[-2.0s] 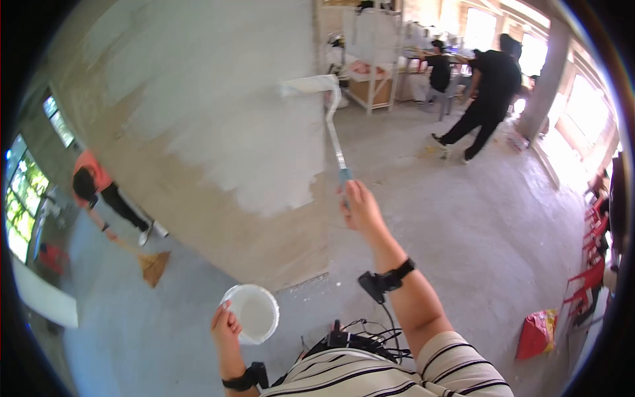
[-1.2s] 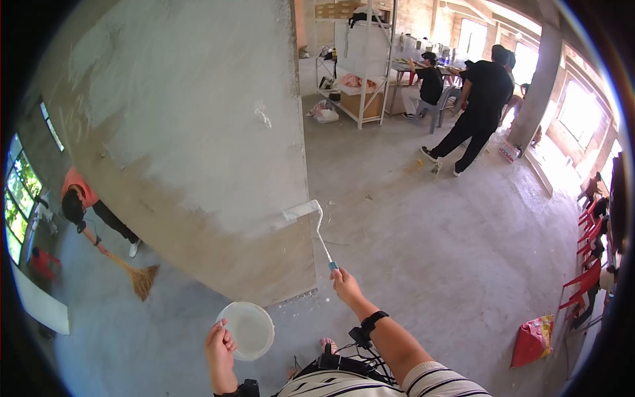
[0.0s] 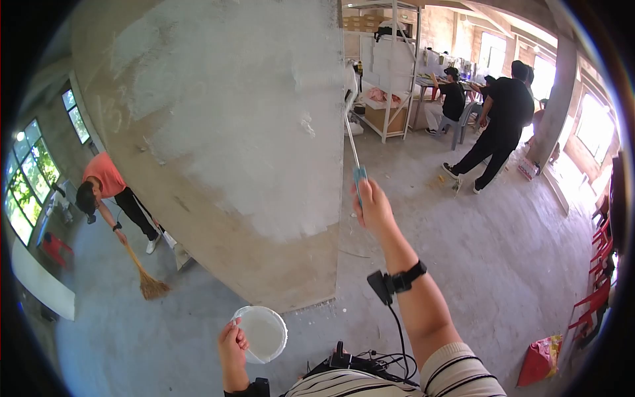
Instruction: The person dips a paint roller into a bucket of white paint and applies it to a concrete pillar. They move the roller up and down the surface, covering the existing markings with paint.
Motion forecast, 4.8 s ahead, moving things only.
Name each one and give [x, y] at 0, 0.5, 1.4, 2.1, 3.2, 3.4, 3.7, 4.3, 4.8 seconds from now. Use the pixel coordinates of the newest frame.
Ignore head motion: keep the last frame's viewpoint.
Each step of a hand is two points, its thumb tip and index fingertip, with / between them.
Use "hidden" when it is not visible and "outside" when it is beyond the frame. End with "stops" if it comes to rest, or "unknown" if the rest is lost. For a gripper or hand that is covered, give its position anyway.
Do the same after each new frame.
paint roller with blue handle: [346, 117] [347, 204] [345, 56] [355, 104] [346, 202] [344, 229] [340, 250] [331, 198] [325, 147]
small white paint bucket: [259, 334] [250, 335] [249, 336] [245, 338] [252, 339] [256, 340] [257, 339] [246, 340] [247, 344]
left hand: [235, 327]/[240, 321] [230, 329]/[234, 322] [226, 327]/[232, 323] [224, 329]/[229, 326] [232, 333]/[236, 328] [236, 336]/[241, 330] [236, 335]/[241, 330] [227, 338]/[231, 331] [225, 339]/[229, 333]
right hand: [361, 180]/[353, 192] [361, 252]/[355, 263] [356, 130]/[343, 148] [372, 173]/[360, 189] [357, 252]/[352, 262] [356, 274]/[353, 282] [353, 288]/[351, 297] [342, 252]/[337, 261] [333, 210]/[327, 221]

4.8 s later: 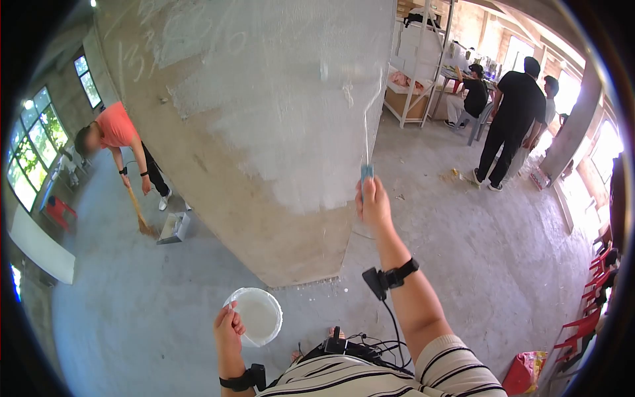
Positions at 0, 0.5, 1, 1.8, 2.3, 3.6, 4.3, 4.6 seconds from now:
paint roller with blue handle: [365, 112] [351, 212] [336, 229] [313, 121] [314, 217] [240, 102] [302, 238] [302, 240]
small white paint bucket: [254, 317] [251, 311] [247, 319] [237, 325] [239, 328] [223, 338] [226, 335] [229, 333]
left hand: [231, 310]/[236, 304] [229, 308]/[235, 301] [225, 316]/[230, 310] [216, 323]/[221, 317] [220, 325]/[225, 319] [203, 332]/[207, 325] stops
right hand: [367, 179]/[358, 190] [359, 256]/[359, 262] [344, 270]/[345, 276] [321, 196]/[318, 207] [323, 263]/[328, 264] [256, 180]/[268, 180] [314, 280]/[321, 281] [319, 278]/[320, 285]

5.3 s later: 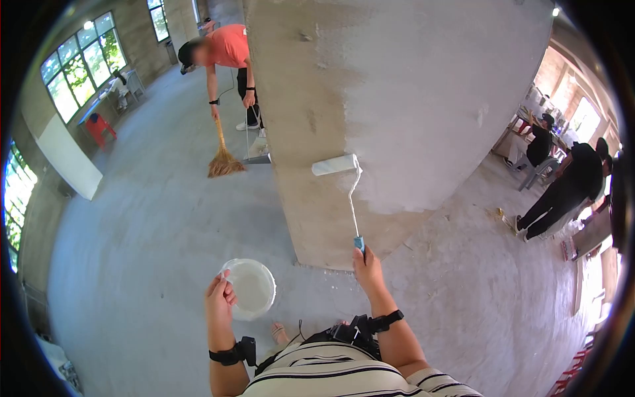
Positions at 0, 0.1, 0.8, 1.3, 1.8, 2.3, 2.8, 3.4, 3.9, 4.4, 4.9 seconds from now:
paint roller with blue handle: [350, 195] [347, 191] [338, 181] [344, 212] [367, 139] [364, 123] [347, 191] [337, 179] [321, 119] [322, 171] [323, 191]
right hand: [355, 250]/[358, 254] [350, 247]/[351, 253] [332, 233]/[329, 243] [336, 259]/[332, 269] [352, 213]/[342, 227] [352, 196]/[345, 211] [342, 247]/[336, 255] [342, 239]/[340, 245] [321, 193]/[319, 204] [318, 221]/[319, 227] [323, 242]/[322, 248]

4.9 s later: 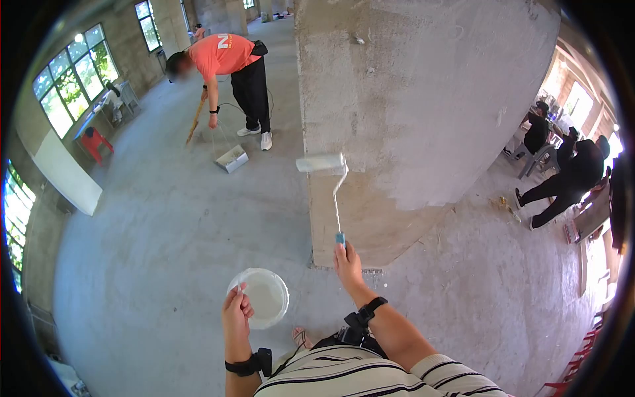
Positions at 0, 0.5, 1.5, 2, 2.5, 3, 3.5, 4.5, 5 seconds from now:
paint roller with blue handle: [334, 192] [333, 141] [381, 201] [371, 202] [359, 111] [370, 230] [362, 150] [384, 215] [402, 13]
right hand: [338, 244]/[336, 251] [336, 211]/[336, 223] [375, 252]/[369, 263] [371, 253]/[367, 264] [363, 194]/[359, 207] [371, 271]/[369, 280] [365, 224]/[360, 237] [381, 265]/[376, 274] [413, 129]/[389, 139]

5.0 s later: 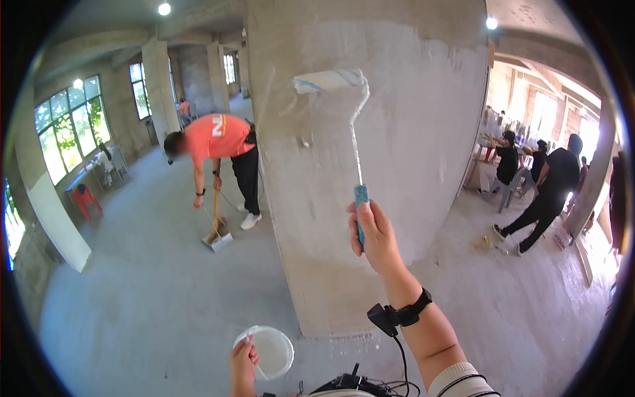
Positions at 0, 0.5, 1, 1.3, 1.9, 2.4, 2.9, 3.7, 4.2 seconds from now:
paint roller with blue handle: [351, 122] [301, 86] [306, 193] [298, 126] [314, 161] [346, 191] [365, 196] [358, 99] [351, 248]
right hand: [364, 204]/[350, 213] [304, 167]/[306, 167] [305, 256]/[305, 255] [294, 204]/[290, 212] [316, 229]/[313, 232] [348, 256]/[341, 258] [364, 261]/[358, 254] [363, 176]/[355, 177] [353, 300]/[356, 298]

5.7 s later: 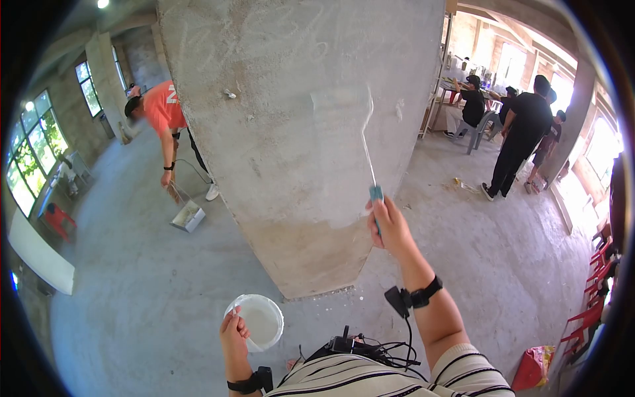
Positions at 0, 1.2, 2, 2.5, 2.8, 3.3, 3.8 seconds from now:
paint roller with blue handle: [362, 130] [335, 211] [346, 201] [351, 185] [351, 156] [366, 122] [355, 181]
small white paint bucket: [254, 323] [259, 323] [291, 318] [294, 324] stops
left hand: [235, 315]/[240, 310] [238, 317]/[242, 310] [268, 308]/[271, 303] [271, 314]/[276, 310] [264, 317]/[269, 312] stops
right hand: [376, 201]/[368, 210] [345, 263]/[345, 267] [362, 263]/[359, 266] [367, 253]/[363, 255] [369, 238]/[362, 240] [385, 210]/[372, 215] [370, 245]/[365, 248]

